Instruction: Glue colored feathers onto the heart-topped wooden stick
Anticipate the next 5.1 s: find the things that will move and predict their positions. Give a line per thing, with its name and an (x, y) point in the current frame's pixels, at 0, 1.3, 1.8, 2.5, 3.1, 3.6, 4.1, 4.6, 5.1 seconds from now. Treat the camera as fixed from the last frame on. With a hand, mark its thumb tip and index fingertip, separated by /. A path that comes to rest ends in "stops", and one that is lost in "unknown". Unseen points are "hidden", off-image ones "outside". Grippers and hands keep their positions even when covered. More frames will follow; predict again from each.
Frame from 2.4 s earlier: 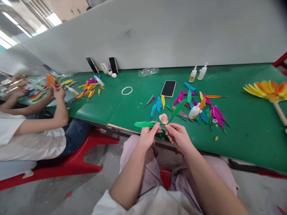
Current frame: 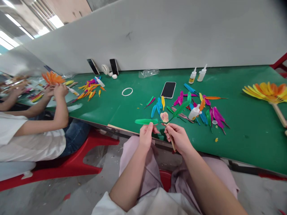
heart-topped wooden stick: (170, 133) (164, 135) (157, 136) stops
green feather: (147, 122) (141, 124) (142, 117) (145, 117) (144, 117) (143, 118) stops
green feather: (181, 109) (173, 111) (178, 118) (181, 122) stops
left hand: (151, 122)/(156, 131) (161, 127)/(163, 127) (160, 127)/(160, 128) (162, 127)/(162, 132) (162, 128)/(163, 132) (161, 128)/(161, 134) stops

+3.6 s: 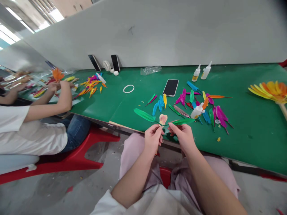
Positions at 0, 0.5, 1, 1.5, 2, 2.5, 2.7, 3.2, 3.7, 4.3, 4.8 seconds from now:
heart-topped wooden stick: (160, 135) (159, 135) (159, 135) (159, 135) (158, 135) (156, 133) (154, 131) (155, 124) (158, 125) (159, 127) (161, 129)
green feather: (145, 115) (144, 116) (143, 116) (143, 116) (142, 117) (138, 117) (136, 115) (136, 110) (141, 110) (144, 111) (147, 113)
green feather: (184, 121) (183, 122) (182, 122) (182, 122) (180, 121) (176, 117) (169, 113) (172, 103) (172, 107) (174, 109) (177, 113)
left hand: (163, 126)/(162, 131) (163, 126)/(162, 132) (162, 126)/(161, 133) (162, 126)/(162, 132) (161, 125)/(161, 131) (157, 125)/(160, 126) (155, 123)/(158, 124) (157, 120)/(155, 119) (161, 120)/(158, 119) (163, 121)/(160, 120) (165, 124)/(162, 123)

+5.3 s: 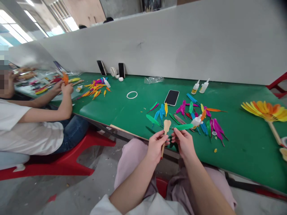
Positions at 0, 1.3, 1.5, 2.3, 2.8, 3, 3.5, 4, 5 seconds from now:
green feather: (153, 120) (145, 118) (153, 122) (155, 116) stops
green feather: (184, 127) (179, 117) (186, 124) (183, 126) stops
white glue bottle: (196, 121) (196, 121) (196, 121) (196, 121) (196, 121) (196, 121) (201, 121) (225, 92) (210, 104)
pale pink feather: (180, 119) (180, 119) (180, 119) (180, 119) (180, 119) (180, 119) (182, 122) (185, 123) (164, 118)
left hand: (169, 135)/(165, 131) (164, 130)/(166, 130) (169, 134)/(171, 136) (156, 95)/(157, 94) (172, 112)/(174, 108) (172, 114)/(174, 112) (175, 117)/(176, 121) (177, 119)/(177, 120) (160, 112)/(164, 108)
right hand: (174, 129)/(174, 131) (166, 145)/(166, 149) (165, 151)/(165, 155) (166, 147)/(166, 154) (198, 134)/(201, 132) (192, 127)/(198, 124) (194, 123)/(201, 122) (213, 95)/(224, 93) (215, 103)/(208, 106)

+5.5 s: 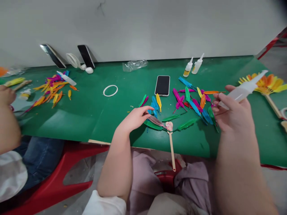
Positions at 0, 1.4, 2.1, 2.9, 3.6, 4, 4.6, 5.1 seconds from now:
white glue bottle: (240, 93) (236, 94) (234, 94) (232, 94) (193, 103) (178, 111) (173, 113) (177, 119)
pale pink feather: (156, 121) (156, 122) (156, 124) (156, 124) (155, 119) (155, 116) (160, 116) (161, 117)
left hand: (150, 114)/(155, 110) (151, 116)/(154, 114) (152, 120)/(154, 121) (152, 118)/(155, 114) (150, 112)/(154, 106) (149, 109)/(153, 99) (156, 109)/(160, 101) (157, 110)/(162, 102)
right hand: (218, 97)/(227, 87) (216, 97)/(223, 89) (215, 96)/(222, 89) (213, 96)/(219, 90) (179, 110)/(181, 108) (171, 117)/(173, 113) (171, 121)/(173, 119) (181, 120)/(177, 119)

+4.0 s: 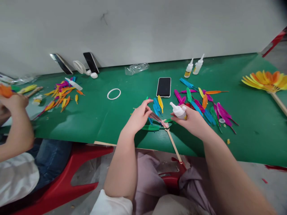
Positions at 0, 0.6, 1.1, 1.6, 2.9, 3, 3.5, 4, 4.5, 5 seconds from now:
white glue bottle: (179, 112) (175, 114) (178, 120) (184, 110) (183, 110) (188, 108) (228, 95) (236, 91) (247, 108) (229, 110)
pale pink feather: (157, 118) (162, 117) (163, 118) (164, 119) (163, 109) (164, 105) (172, 129) (186, 144) (193, 153) (195, 156)
left hand: (151, 111)/(154, 101) (158, 111)/(162, 102) (159, 112)/(163, 103) (158, 112)/(163, 104) (159, 104)/(154, 91) (164, 106)/(159, 95) (175, 118)/(181, 114) (190, 132)/(199, 131) (200, 142)/(208, 141) (202, 144)/(210, 143)
right hand: (173, 118)/(174, 114) (172, 122)/(175, 120) (183, 121)/(179, 120) (187, 114)/(184, 111) (173, 115)/(177, 113) (175, 114)/(179, 113) (221, 91)/(220, 90) (244, 93)/(245, 92) (285, 89)/(246, 99) (253, 92)/(215, 103)

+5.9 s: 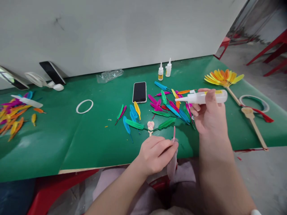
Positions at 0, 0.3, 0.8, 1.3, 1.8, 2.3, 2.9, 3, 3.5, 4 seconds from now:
white glue bottle: (205, 97) (224, 90) (209, 95) (193, 106) (189, 102) (183, 107) (198, 96) (197, 97) stops
pale pink feather: (172, 159) (164, 151) (136, 115) (166, 147) (137, 97) (138, 107) stops
blue feather: (173, 110) (173, 110) (173, 110) (173, 110) (173, 110) (172, 109) (178, 93) stops
blue feather: (126, 125) (126, 125) (126, 125) (126, 125) (126, 125) (126, 125) (126, 125) (126, 131) (120, 129) (108, 121)
left hand: (173, 147)/(178, 145) (167, 139)/(172, 136) (141, 115)/(141, 110) (167, 139)/(174, 136) (141, 99)/(126, 86) (120, 109)/(111, 100) (125, 123)/(126, 117) (125, 123)/(127, 117) (126, 123)/(123, 118) (110, 114)/(111, 114)
right hand: (212, 88)/(200, 93) (241, 83)/(223, 85) (197, 93)/(202, 85) (196, 96)/(188, 106) (183, 107)/(185, 97) (181, 115)/(179, 105) (182, 106)/(198, 89) (182, 106)/(197, 90) (182, 106)/(195, 91) (182, 105)/(194, 90)

